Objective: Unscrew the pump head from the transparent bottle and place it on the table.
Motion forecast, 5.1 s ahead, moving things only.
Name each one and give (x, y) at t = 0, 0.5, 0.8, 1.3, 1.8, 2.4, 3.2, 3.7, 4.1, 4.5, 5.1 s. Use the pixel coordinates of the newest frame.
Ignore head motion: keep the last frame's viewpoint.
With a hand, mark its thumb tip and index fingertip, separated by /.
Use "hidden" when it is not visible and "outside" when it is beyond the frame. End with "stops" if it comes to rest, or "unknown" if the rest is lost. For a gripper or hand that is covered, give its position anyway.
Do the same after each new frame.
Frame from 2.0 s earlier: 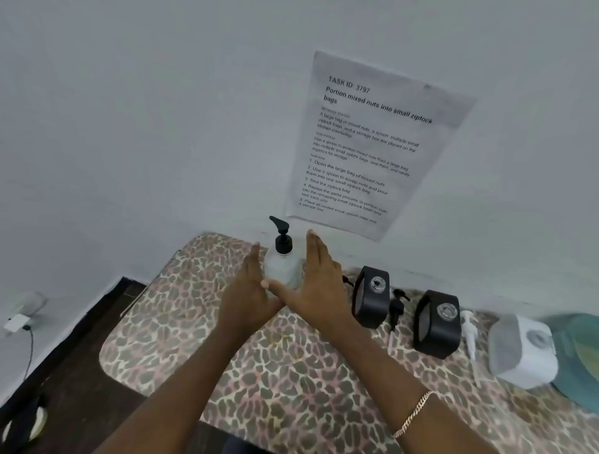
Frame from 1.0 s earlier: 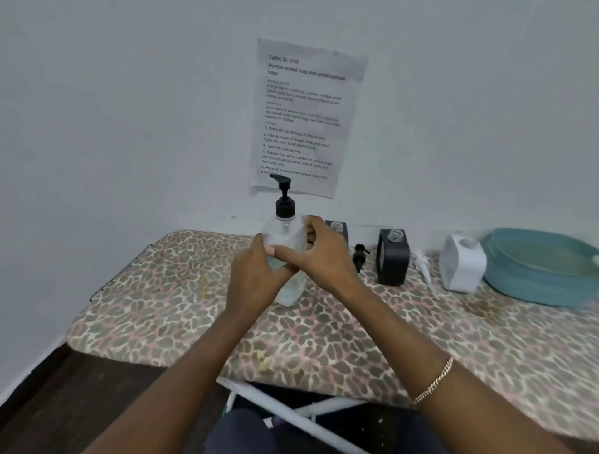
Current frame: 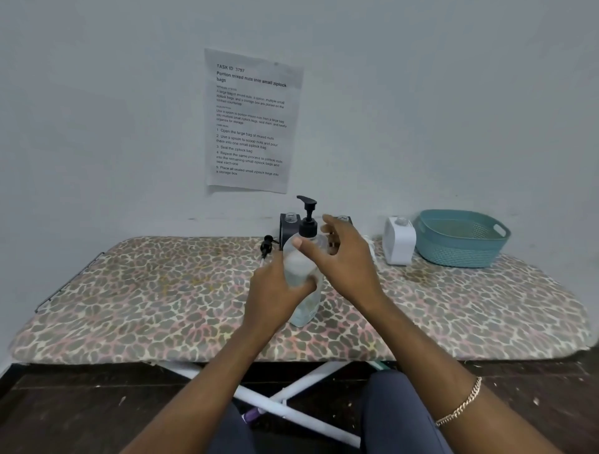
black pump head with long tube: (308, 221) (304, 219) (302, 219) (302, 222) (303, 221) (303, 221) (303, 221) (300, 219) (302, 220) (306, 209) (320, 147)
left hand: (315, 272)/(294, 255) (313, 275)/(288, 251) (310, 283)/(289, 260) (310, 286)/(289, 258) (311, 284)/(291, 261) (311, 286)/(293, 264) (312, 286)/(293, 261) (312, 286)/(292, 257) (311, 286)/(293, 260) (313, 287)/(292, 260) (313, 236)/(280, 210)
right hand: (297, 239)/(322, 215) (280, 229)/(312, 230) (286, 230)/(304, 232) (290, 235)/(301, 221) (284, 231)/(305, 217) (286, 233)/(305, 219) (311, 227)/(298, 213) (298, 231)/(298, 213) (291, 234)/(303, 218) (307, 220)/(303, 198) (324, 151)/(321, 119)

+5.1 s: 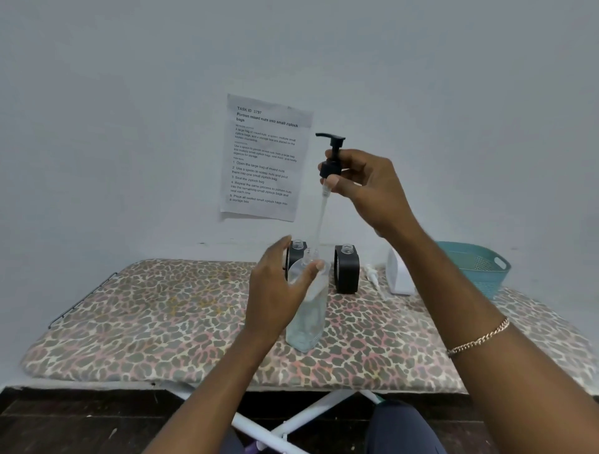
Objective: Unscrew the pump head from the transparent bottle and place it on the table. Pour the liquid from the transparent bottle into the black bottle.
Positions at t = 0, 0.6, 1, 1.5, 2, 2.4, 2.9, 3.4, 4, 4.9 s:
transparent plastic bottle: (308, 304) (307, 295) (307, 295) (307, 295) (307, 295) (307, 295) (307, 295) (307, 295) (305, 296) (272, 294)
black pump head with long tube: (328, 180) (302, 101) (240, 154) (197, 236) (196, 285) (199, 300) stops
left hand: (321, 259)/(290, 235) (300, 198)/(297, 197) (246, 233)/(241, 237) (210, 290)/(198, 303) (201, 322)/(195, 335) (204, 324)/(195, 336) (206, 296)/(194, 318) (307, 296)/(276, 258) (314, 295)/(292, 276) (283, 292)/(260, 275)
right hand: (332, 183)/(330, 156) (305, 105)/(302, 77) (245, 152)/(243, 139) (190, 228)/(204, 230) (191, 275)/(198, 274) (197, 289)/(205, 286) (196, 268)/(211, 259) (253, 201)/(267, 193) (312, 234)/(320, 231) (286, 263)/(299, 269)

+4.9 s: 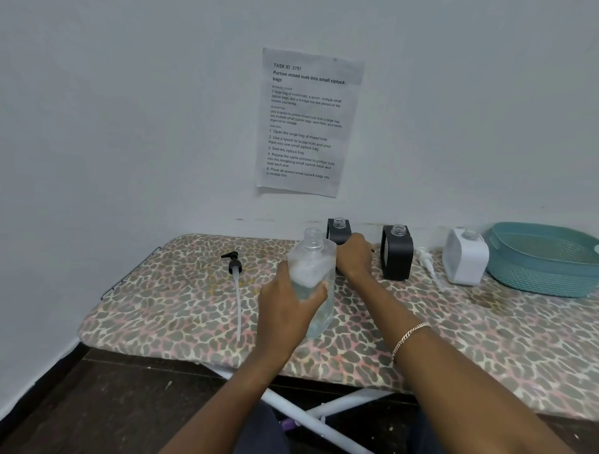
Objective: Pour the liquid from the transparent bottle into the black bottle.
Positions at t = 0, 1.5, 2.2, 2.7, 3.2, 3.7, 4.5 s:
transparent plastic bottle: (312, 283) (338, 290) (334, 295) (325, 293) (323, 293) (321, 289) (321, 286)
black square bottle: (339, 242) (403, 322) (397, 328) stops
left hand: (324, 281)/(298, 260) (350, 300)/(327, 273) (336, 318)/(326, 276) (334, 319)/(328, 277) (326, 317)/(332, 275) (321, 313)/(333, 270) (318, 309)/(336, 266)
right hand: (327, 245)/(342, 252) (392, 324)/(405, 316) (385, 332)/(397, 316) (379, 333)/(396, 318) (376, 334)/(396, 322) (379, 335)/(398, 324) (385, 334)/(395, 313)

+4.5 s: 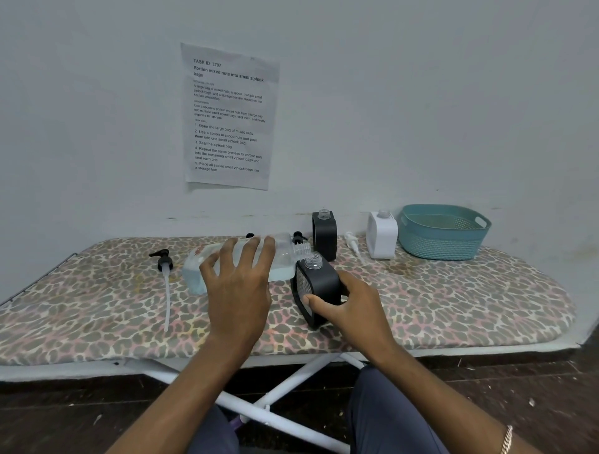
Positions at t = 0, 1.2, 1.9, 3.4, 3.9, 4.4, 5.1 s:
right hand: (308, 297)/(318, 279) (307, 297)/(317, 280) (308, 296)/(319, 282) (311, 309)/(318, 280) stops

